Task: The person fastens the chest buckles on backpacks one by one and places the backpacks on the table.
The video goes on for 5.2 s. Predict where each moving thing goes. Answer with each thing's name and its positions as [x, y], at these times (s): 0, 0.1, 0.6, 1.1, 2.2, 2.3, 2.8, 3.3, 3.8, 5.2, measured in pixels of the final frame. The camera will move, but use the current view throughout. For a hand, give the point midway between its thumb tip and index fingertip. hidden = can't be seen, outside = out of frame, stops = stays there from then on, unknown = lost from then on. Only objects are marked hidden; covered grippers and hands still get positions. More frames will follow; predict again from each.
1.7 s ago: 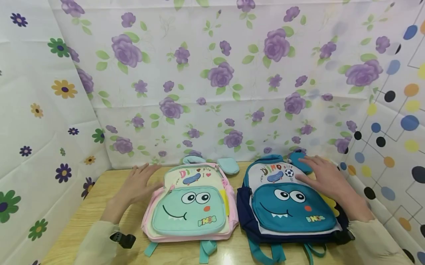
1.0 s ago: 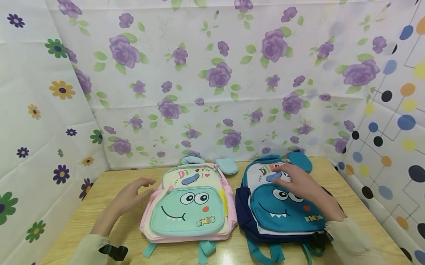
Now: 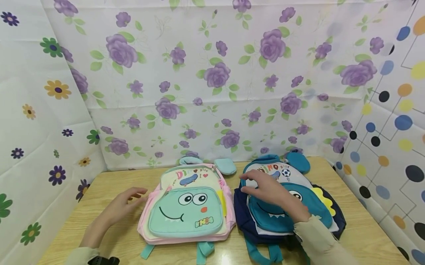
pink and mint dinosaur backpack: [187, 205] [187, 205] [187, 205] [187, 205] [183, 203] [182, 203] [178, 199] [174, 195] [169, 190] [158, 189]
left hand: [146, 192] [145, 192] [142, 196] [145, 197] [147, 192] [145, 191] [142, 182] [140, 173] [144, 161] [157, 149]
right hand: [238, 182] [235, 182] [224, 188] [214, 195] [204, 208] [203, 208] [202, 208] [198, 207] [192, 207] [172, 209]

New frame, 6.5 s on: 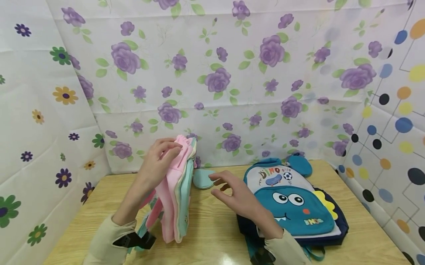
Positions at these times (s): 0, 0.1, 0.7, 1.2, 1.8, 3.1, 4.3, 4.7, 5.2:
pink and mint dinosaur backpack: [173, 190] [172, 190] [177, 189] [185, 190] [192, 192] [187, 198] [188, 202] stops
left hand: [180, 148] [179, 150] [180, 154] [188, 157] [200, 161] [223, 191] [225, 201] [208, 193] [190, 187]
right hand: [208, 183] [210, 181] [217, 176] [222, 175] [221, 177] [220, 191] [229, 198] [225, 192] [213, 192]

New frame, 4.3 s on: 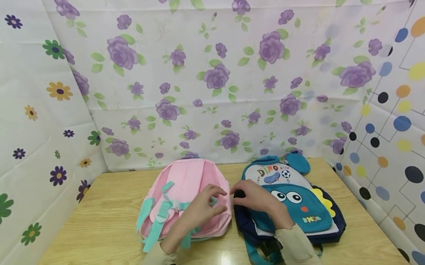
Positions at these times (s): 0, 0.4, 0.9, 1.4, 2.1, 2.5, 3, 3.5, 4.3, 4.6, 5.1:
left hand: [224, 199] [207, 191] [189, 185] [181, 186] [175, 197] [174, 201] [174, 205] [175, 202] [175, 192] [176, 190] [177, 187]
right hand: [228, 196] [223, 190] [211, 190] [198, 191] [178, 203] [176, 205] [176, 205] [177, 201] [185, 188] [189, 187] [191, 186]

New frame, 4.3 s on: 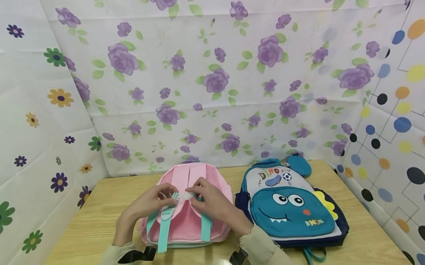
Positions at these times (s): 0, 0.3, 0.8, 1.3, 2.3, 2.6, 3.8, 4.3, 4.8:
left hand: [176, 196] [177, 194] [178, 192] [182, 192] [185, 198] [185, 197] [195, 197] [207, 193] [221, 193]
right hand: [186, 192] [190, 191] [192, 190] [191, 191] [191, 194] [189, 193] [209, 194] [225, 188] [242, 182]

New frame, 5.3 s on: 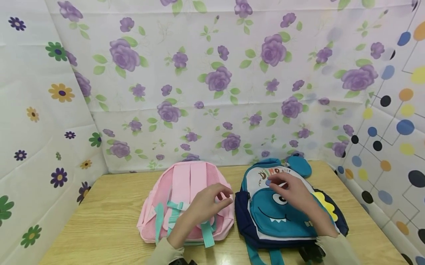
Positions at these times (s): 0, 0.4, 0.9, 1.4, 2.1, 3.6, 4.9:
navy and teal dinosaur backpack: [290, 204] [290, 204] [290, 204] [290, 204] [290, 204] [303, 199] [316, 188]
left hand: [229, 195] [233, 197] [241, 200] [249, 204] [252, 212] [262, 213] [279, 208]
right hand: [264, 181] [279, 179] [288, 179] [300, 180] [308, 186] [321, 174] [342, 159]

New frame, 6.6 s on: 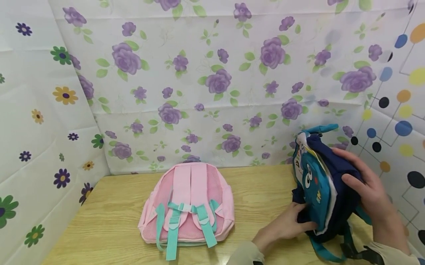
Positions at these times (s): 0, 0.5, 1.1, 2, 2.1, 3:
navy and teal dinosaur backpack: [326, 188] [324, 188] [320, 187] [312, 187] [311, 187] [300, 185]
left hand: [305, 210] [292, 201] [283, 204] [270, 207] [270, 207] [262, 197]
right hand: [334, 161] [331, 161] [323, 160] [309, 162] [307, 162] [290, 166]

